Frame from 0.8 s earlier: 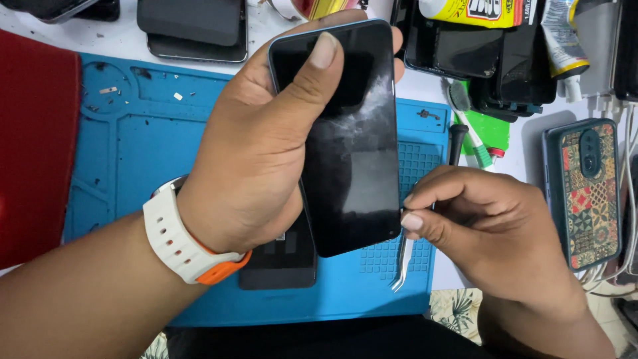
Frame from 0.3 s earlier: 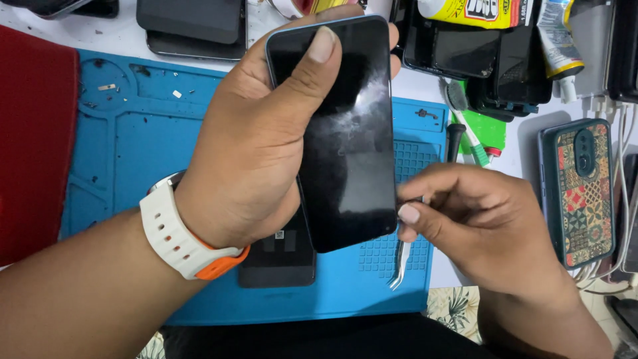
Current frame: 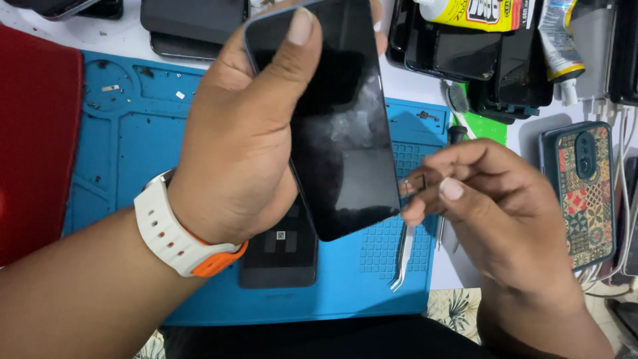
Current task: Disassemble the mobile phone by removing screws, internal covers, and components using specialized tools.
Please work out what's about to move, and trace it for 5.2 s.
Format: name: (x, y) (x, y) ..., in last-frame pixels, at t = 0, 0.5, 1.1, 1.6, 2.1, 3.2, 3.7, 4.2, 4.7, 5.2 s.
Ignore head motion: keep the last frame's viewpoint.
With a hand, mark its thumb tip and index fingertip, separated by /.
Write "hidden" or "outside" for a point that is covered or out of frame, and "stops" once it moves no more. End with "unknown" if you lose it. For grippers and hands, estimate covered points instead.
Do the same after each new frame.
smartphone with exposed battery: (334, 118) (326, 115) (362, 106) (488, 207) (401, 215) (362, 254) stops
dark phone back cover: (280, 242) (280, 242) (280, 242) (280, 242) (280, 242) (286, 232) (294, 260) (430, 216) (458, 176) (423, 140)
curved metal tweezers: (407, 244) (407, 244) (407, 244) (407, 244) (407, 244) (407, 244) (418, 218) (479, 207) (621, 183) (525, 122)
left hand: (302, 26)/(333, 15) (296, 20)/(316, 9) (297, 36)/outside (445, 293)/(485, 264) (367, 142)/(333, 129) (293, 208)/(303, 150) (295, 239)/(266, 226) (357, 145)/(338, 184) (392, 155)/(414, 150) (370, 127)/(405, 139)
right hand: (444, 184)/(427, 164) (393, 230)/(395, 182) (433, 193)/(436, 170) (580, 138)/(466, 115) (427, 179)/(432, 131) (455, 167)/(462, 170) (417, 246)/(419, 206) (508, 240)/(512, 179) outside (471, 172)/(496, 148)

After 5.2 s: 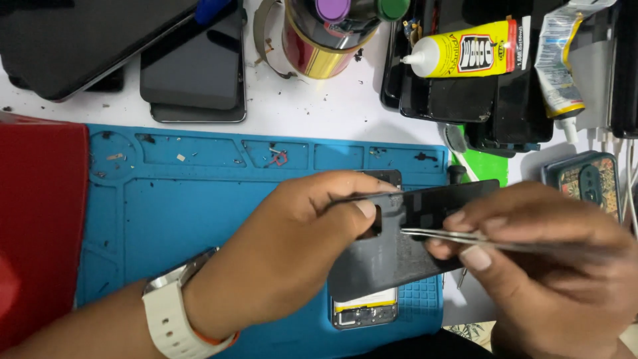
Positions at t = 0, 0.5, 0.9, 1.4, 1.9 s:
dark phone back cover: (414, 237) (380, 236) (391, 245) stops
curved metal tweezers: (508, 244) (506, 253) (499, 257) (496, 266) (498, 269)
left hand: (366, 201)/(402, 200) (346, 199)/(391, 202) (371, 228)/(400, 214) (370, 230)/(395, 220) (373, 238)/(404, 224)
right hand: (466, 247)/(489, 228) (467, 237)/(486, 240) (461, 250)/(467, 240) (455, 272)/(457, 233) (459, 285)/(445, 234)

